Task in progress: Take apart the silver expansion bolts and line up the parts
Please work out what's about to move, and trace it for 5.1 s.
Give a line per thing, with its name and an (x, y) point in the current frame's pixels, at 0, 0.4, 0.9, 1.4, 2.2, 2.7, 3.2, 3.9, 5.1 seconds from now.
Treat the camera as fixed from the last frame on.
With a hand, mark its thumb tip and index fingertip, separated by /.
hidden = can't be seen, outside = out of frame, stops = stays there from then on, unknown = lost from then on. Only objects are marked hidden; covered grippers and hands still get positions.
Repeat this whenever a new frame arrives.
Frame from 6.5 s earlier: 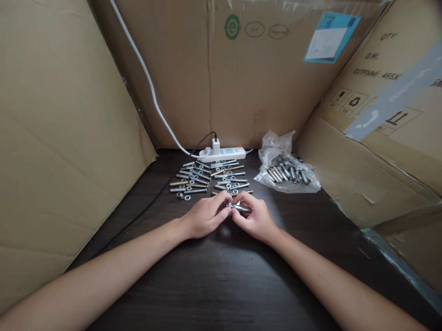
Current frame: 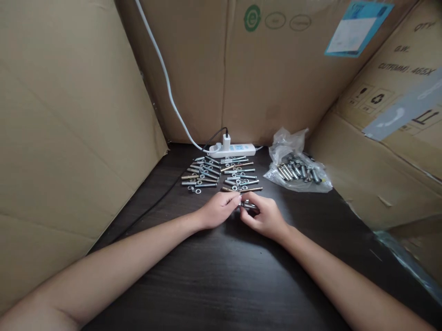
left hand: (242, 197)/(236, 209) (241, 197)/(235, 210) (241, 197)/(238, 209) (240, 200)/(241, 205) (245, 206)/(250, 210) (238, 210)/(246, 209) (239, 203)/(242, 203) (241, 199)/(241, 210) (240, 197)/(240, 201)

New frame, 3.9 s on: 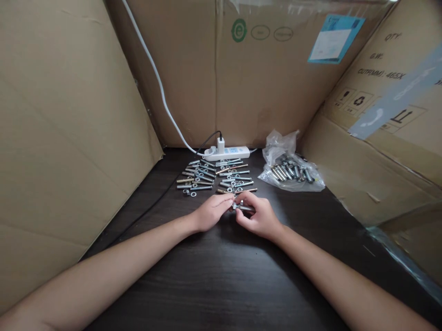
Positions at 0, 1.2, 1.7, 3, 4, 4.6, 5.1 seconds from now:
left hand: (235, 201)/(235, 211) (234, 198)/(235, 202) (235, 198)/(229, 210) (232, 199)/(233, 199) (234, 200)/(233, 207) (232, 199)/(237, 199) (233, 200)/(232, 204)

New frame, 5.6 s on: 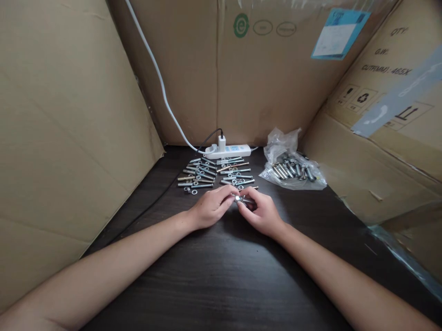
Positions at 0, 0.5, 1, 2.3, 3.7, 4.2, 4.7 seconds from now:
silver hex nut: (237, 198) (236, 198) (237, 200) (235, 201) (228, 193) (228, 198) (227, 203)
left hand: (234, 198)/(239, 198) (234, 199)/(233, 204) (233, 199)/(240, 201) (233, 201)/(237, 203) (230, 196)/(228, 201) (233, 193)/(226, 196) (235, 196)/(233, 201)
right hand: (240, 204)/(239, 201) (239, 205)/(238, 202) (240, 205)/(238, 202) (238, 208)/(236, 203) (238, 206)/(237, 203) (237, 204)/(234, 199) (234, 205)/(228, 195)

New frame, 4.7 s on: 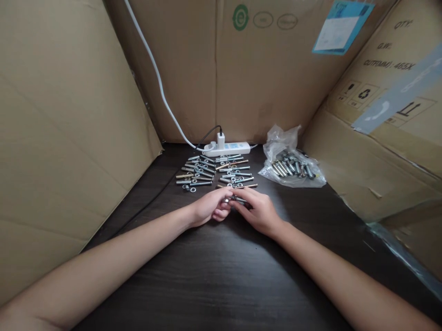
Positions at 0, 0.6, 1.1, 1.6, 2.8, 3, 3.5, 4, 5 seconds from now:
left hand: (234, 193)/(232, 198) (234, 193)/(235, 198) (233, 193)/(233, 197) (231, 190)/(231, 199) (236, 193)/(229, 205) (235, 193)/(230, 202) (234, 196)/(230, 202) (232, 204)/(233, 202) (235, 189)/(231, 202)
right hand: (233, 203)/(227, 193) (232, 204)/(228, 195) (233, 204)/(227, 193) (233, 204)/(228, 194) (236, 200)/(235, 196) (238, 197)/(236, 197) (240, 200)/(238, 200) (240, 201)/(240, 202) (235, 200)/(230, 195)

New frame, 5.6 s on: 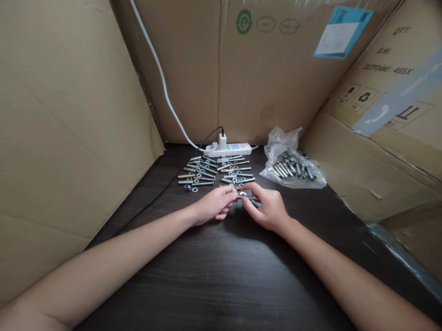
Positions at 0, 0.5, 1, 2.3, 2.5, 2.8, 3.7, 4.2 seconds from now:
silver expansion bolt: (250, 198) (275, 182) (281, 175) (271, 173) stops
silver bolt sleeve: hidden (245, 195) (262, 170) stops
small silver washer: hidden hidden hidden hidden hidden hidden (275, 168) (267, 177)
left hand: (241, 193)/(234, 200) (241, 196)/(237, 199) (258, 170)/(256, 172) (255, 173)/(256, 172) (255, 173)/(256, 171) (256, 173)/(256, 171) (272, 179)/(276, 175) (258, 184)/(258, 185)
right hand: (244, 199)/(242, 193) (275, 185)/(273, 183) (280, 176)/(276, 172) (276, 176)/(271, 172) (277, 176)/(271, 172) (278, 175)/(272, 173) (284, 172)/(279, 169) (278, 177)/(273, 180)

